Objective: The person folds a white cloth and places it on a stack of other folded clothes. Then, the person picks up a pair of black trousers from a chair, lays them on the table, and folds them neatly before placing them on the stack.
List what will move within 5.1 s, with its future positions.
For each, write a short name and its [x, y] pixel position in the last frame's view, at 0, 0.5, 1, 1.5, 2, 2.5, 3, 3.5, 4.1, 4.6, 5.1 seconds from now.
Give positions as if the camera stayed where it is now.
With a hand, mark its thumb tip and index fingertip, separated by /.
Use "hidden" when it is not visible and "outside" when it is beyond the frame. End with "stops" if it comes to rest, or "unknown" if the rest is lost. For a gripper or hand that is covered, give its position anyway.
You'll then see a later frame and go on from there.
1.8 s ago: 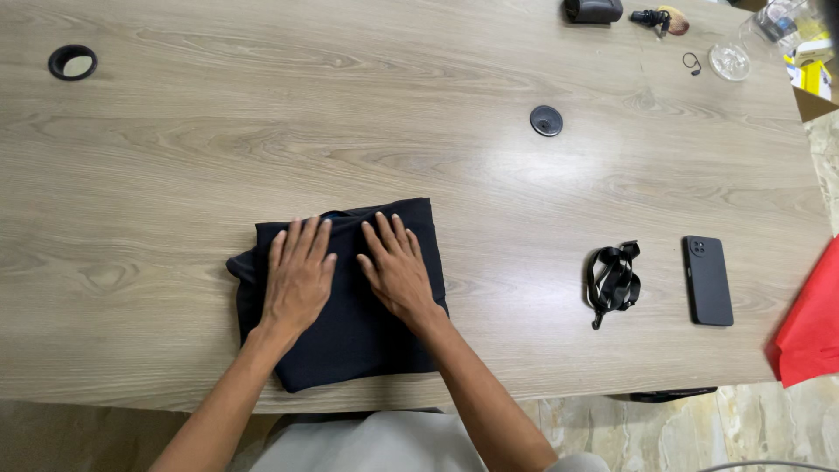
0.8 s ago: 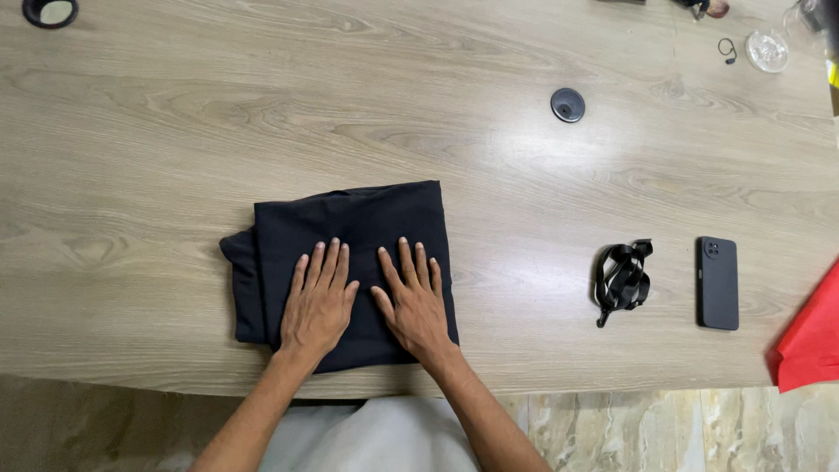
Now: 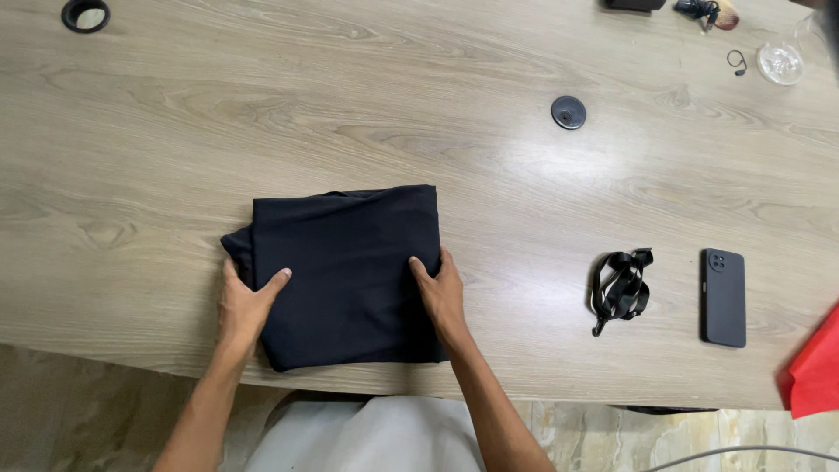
folded black trousers: [341, 277] [336, 289] [178, 233] [29, 240] outside outside outside outside outside hidden hidden
left hand: [287, 274]/[227, 258] [274, 300]/[259, 291] [132, 271]/[140, 260] [86, 318]/[99, 309] outside outside outside outside outside outside outside
right hand: [413, 258]/[437, 245] [397, 264]/[418, 246] [306, 252]/[318, 214] [143, 279]/[166, 224] outside outside outside outside outside outside outside

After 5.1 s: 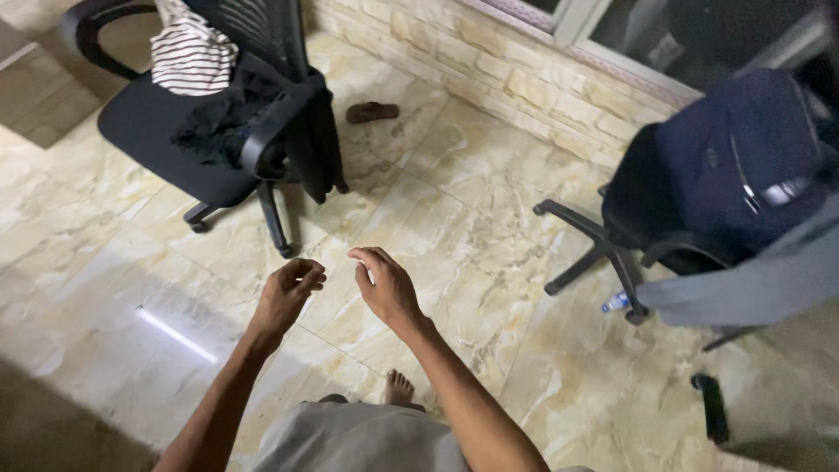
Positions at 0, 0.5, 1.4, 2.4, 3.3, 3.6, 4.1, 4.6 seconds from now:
left hand: [318, 271]/[322, 272] [195, 219]/[204, 223] [6, 111]/[20, 117] outside outside outside [175, 7]/[188, 7] [215, 42]/[228, 30]
right hand: [359, 266]/[352, 253] [228, 199]/[218, 190] [25, 89]/[13, 82] outside outside outside [152, 23]/[169, 29] [164, 44]/[178, 50]

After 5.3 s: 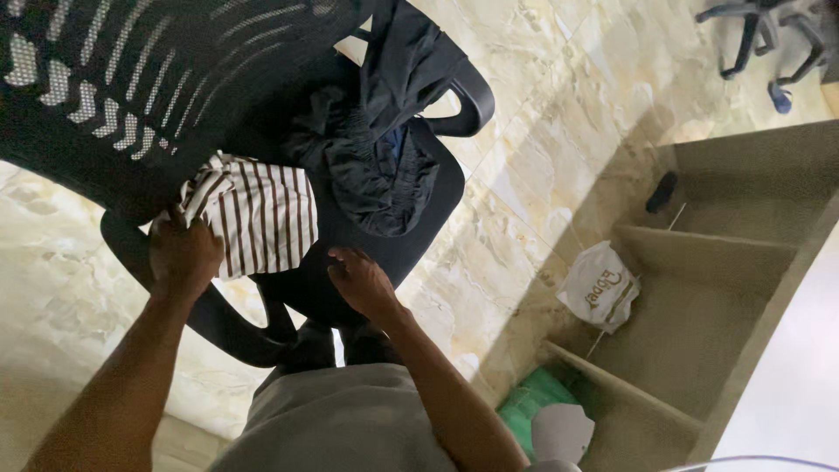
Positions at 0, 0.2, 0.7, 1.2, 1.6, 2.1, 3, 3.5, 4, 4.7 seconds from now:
white and brown striped garment: [252, 215] [239, 218] [217, 225] [204, 206] [243, 211] [461, 248] [600, 223] [679, 247] [706, 177] [710, 119]
left hand: [215, 235]/[198, 227] [182, 245]/[174, 235] [146, 243]/[140, 241] [133, 228]/[125, 227] [202, 207]/[191, 184] [461, 300]/[463, 300] [615, 194]/[597, 192] [676, 207]/[663, 207] [726, 154]/[708, 160] [723, 92]/[718, 99]
right hand: [334, 269]/[334, 251] [341, 270]/[341, 253] [337, 268]/[337, 250] [345, 258]/[345, 242] [360, 269]/[363, 252] [460, 250]/[442, 242] [622, 227]/[610, 213] [686, 243]/[675, 234] [704, 175]/[701, 173] [715, 129]/[704, 127]

